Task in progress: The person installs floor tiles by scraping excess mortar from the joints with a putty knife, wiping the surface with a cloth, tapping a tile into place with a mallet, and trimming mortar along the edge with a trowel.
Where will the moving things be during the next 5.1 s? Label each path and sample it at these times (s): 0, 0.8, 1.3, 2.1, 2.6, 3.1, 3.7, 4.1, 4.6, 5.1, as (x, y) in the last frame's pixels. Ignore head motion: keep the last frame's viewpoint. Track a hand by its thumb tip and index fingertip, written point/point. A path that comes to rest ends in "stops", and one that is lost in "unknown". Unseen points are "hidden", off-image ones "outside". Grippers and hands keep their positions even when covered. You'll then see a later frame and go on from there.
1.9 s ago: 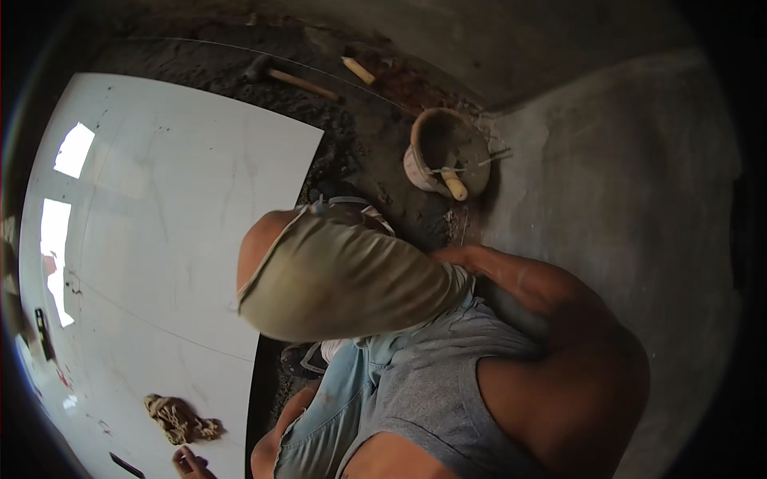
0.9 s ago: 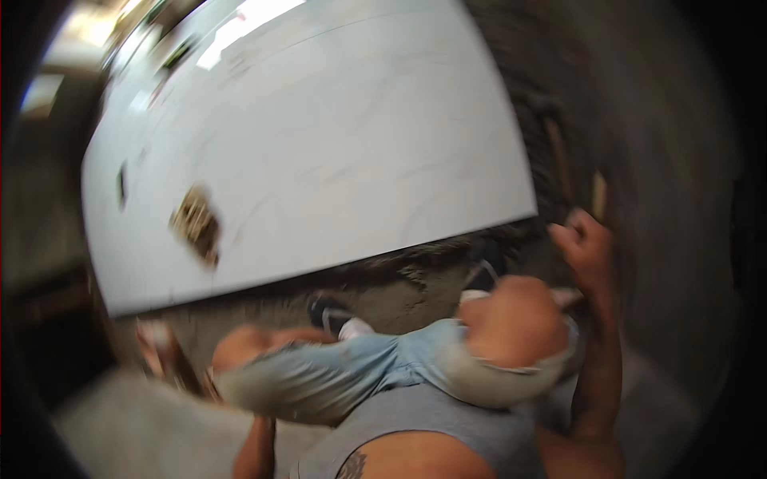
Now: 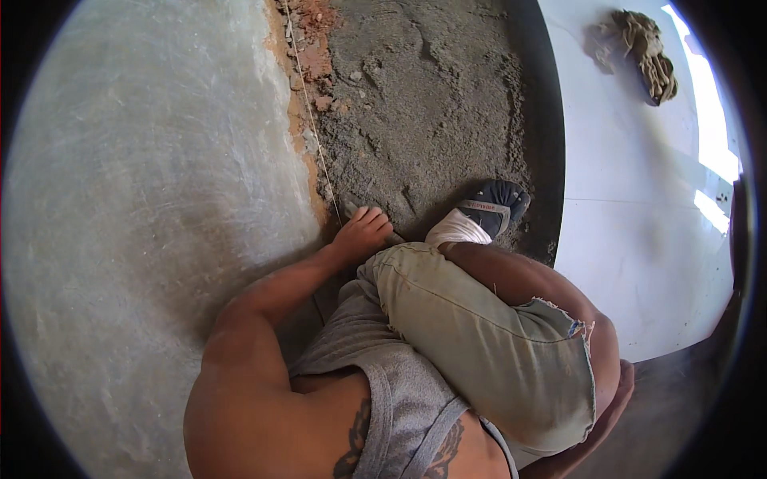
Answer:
putty knife with grey handle: (394, 237) (434, 138) (459, 113) (691, 203) (719, 256) (715, 240) (717, 232) (719, 211) (719, 229) (725, 230)
left hand: (382, 237)/(383, 225) (427, 137)/(424, 118) (382, 66)/(383, 78) (435, 150)/(445, 138) (639, 211)/(658, 202) (645, 206)/(661, 205) (647, 207)/(662, 204) (673, 207)/(685, 204) (695, 216)/(697, 204) (693, 210)/(696, 203)
right hand: (612, 365)/(614, 363) (457, 159)/(478, 155) (482, 136)/(487, 136) (684, 214)/(692, 213) (720, 265)/(727, 270) (716, 249)/(723, 254) (719, 240)/(728, 243) (720, 214)/(731, 216) (720, 233)/(729, 235) unknown

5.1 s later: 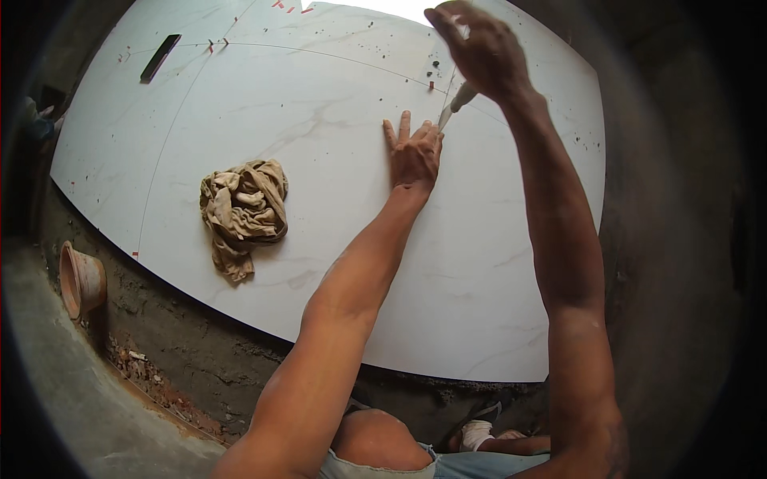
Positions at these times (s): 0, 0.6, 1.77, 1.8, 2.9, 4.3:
putty knife with grey handle: (457, 103) (455, 102) (440, 96) (438, 97) (459, 100) (459, 100)
left hand: (440, 135)/(435, 125) (443, 133)/(436, 124) (442, 127)/(436, 125) (441, 129)/(435, 127) (336, 203)/(334, 194) (236, 173)/(206, 166)
right hand: (426, 21)/(446, 24) (429, 8)/(447, 41) (444, 94)/(441, 87) (444, 94)/(441, 87) (424, 64)/(435, 49) (298, 68)/(298, 67)

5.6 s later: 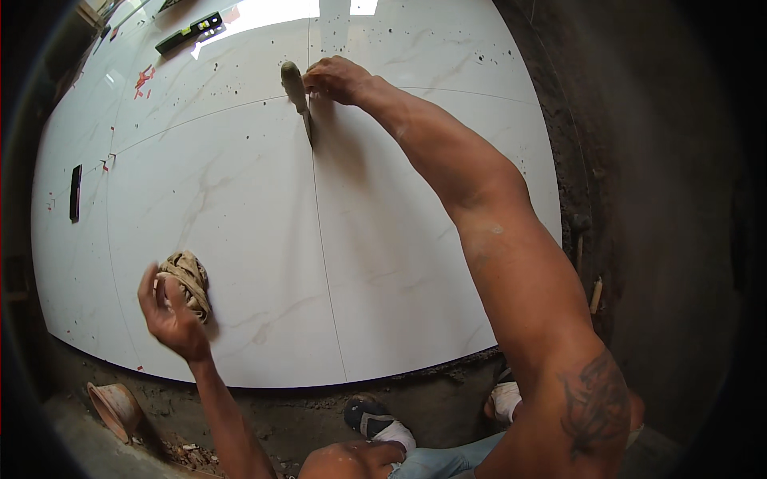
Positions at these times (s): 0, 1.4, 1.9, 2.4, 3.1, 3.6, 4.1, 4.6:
putty knife with grey handle: (301, 104) (301, 104) (301, 104) (301, 104) (310, 121) (293, 280) (324, 395) (324, 378)
small red tile spacer: (310, 95) (294, 92) (294, 92) hidden hidden hidden hidden hidden
small red tile spacer: hidden hidden hidden (242, 307) (381, 344) (405, 321) (391, 317) (391, 317)
left hand: (173, 278)/(156, 263) (189, 259)/(164, 248) (182, 261)/(160, 250) (172, 254)/(153, 246) (332, 56)/(296, 51) (251, 222)/(244, 213) (332, 407)/(312, 398) (330, 379)/(315, 371)
right hand: (316, 84)/(316, 89) (177, 93)/(164, 78) (174, 104)/(176, 104) (248, 291)/(245, 284) (388, 344)/(388, 338) (411, 323)/(408, 317) (399, 320)/(397, 312) (398, 319)/(395, 312)

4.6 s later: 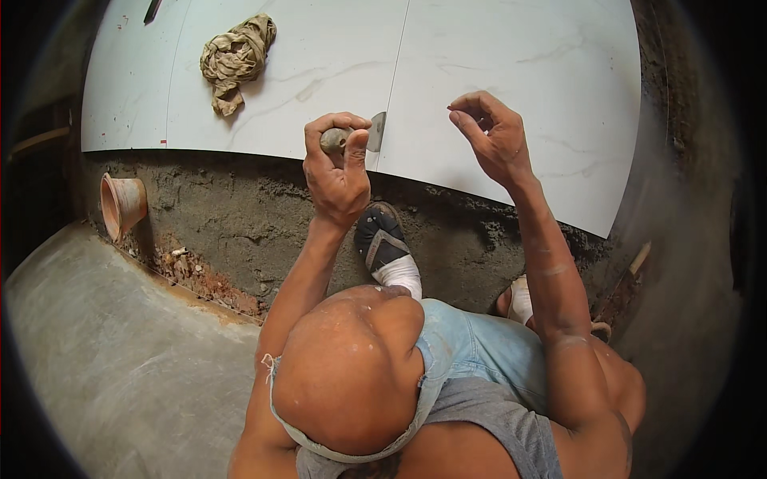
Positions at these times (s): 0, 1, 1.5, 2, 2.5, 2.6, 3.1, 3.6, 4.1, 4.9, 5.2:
putty knife with grey handle: (355, 137) (350, 131) (347, 129) (342, 128) (344, 125) (342, 125) (338, 126) (405, 129) (366, 81) (384, 131) (384, 126)
small red tile spacer: (449, 108) (411, 91) hidden hidden hidden hidden hidden hidden hidden hidden hidden
left hand: (363, 129)/(351, 117) (354, 118)/(344, 109) (345, 112)/(332, 107) (340, 112)/(328, 106) (341, 109)/(328, 102) (340, 107)/(327, 101) (334, 105)/(323, 100) (411, 121)/(397, 112) (392, 73)/(376, 66) (399, 84)/(387, 74) (396, 85)/(382, 76)
right hand: (456, 111)/(455, 106) (424, 87)/(422, 83) (400, 98)/(399, 97) (400, 158)/(393, 154) (392, 166)/(390, 157) (394, 166)/(391, 158) (408, 164)/(401, 157) (414, 170)/(411, 167) (418, 159)/(413, 153) (308, 20)/(309, 30) (312, 22)/(318, 34)

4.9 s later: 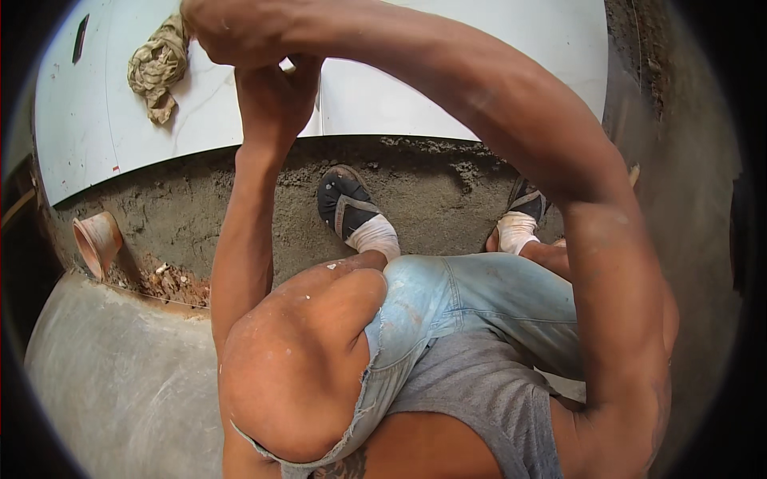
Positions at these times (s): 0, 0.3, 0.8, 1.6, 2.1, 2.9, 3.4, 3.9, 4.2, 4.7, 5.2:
putty knife with grey handle: (315, 91) (315, 86) (314, 88) (281, 76) (277, 67) (287, 57) (131, 91) (161, 70) (163, 80) (150, 86) (147, 81)
small red tile spacer: hidden hidden hidden (333, 97) hidden hidden (327, 126) stops
left hand: (320, 37)/(305, 30) (317, 39)/(301, 35) (308, 42)/(302, 39) (293, 50)/(289, 44) (294, 44)/(290, 47) (312, 38)/(296, 43) (176, 28)/(168, 17) (197, 15)/(186, 23) (199, 23)/(187, 30) (197, 29)/(185, 34) (186, 30)/(174, 34)
right hand: (200, 4)/(205, 13) (208, 4)/(218, 13) (209, 26)/(209, 23) (350, 86)/(346, 85) (345, 114)/(330, 109) (367, 68)/(361, 61) outside unknown

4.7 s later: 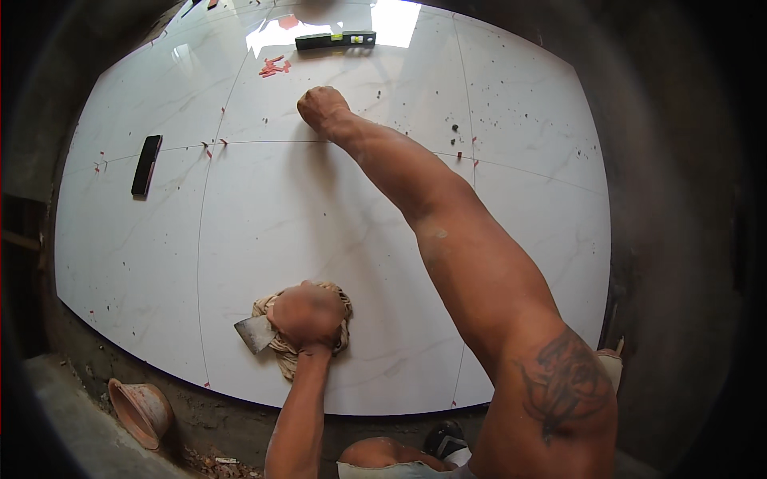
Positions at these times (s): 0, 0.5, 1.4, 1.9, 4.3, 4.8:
putty knife with grey handle: (268, 327) (262, 318) (568, 172) (565, 168) hidden hidden
small red tile spacer: hidden hidden (563, 334) (577, 318) hidden hidden
left hand: (328, 287)/(307, 280) (310, 277)/(291, 270) (596, 124)/(569, 133) (586, 149)/(566, 161) (571, 158)/(567, 149) (570, 163)/(567, 148)
right hand: (311, 104)/(315, 106) (451, 260)/(446, 251) (567, 332)/(563, 331) (580, 316)/(578, 314) (581, 132)/(576, 133) unknown

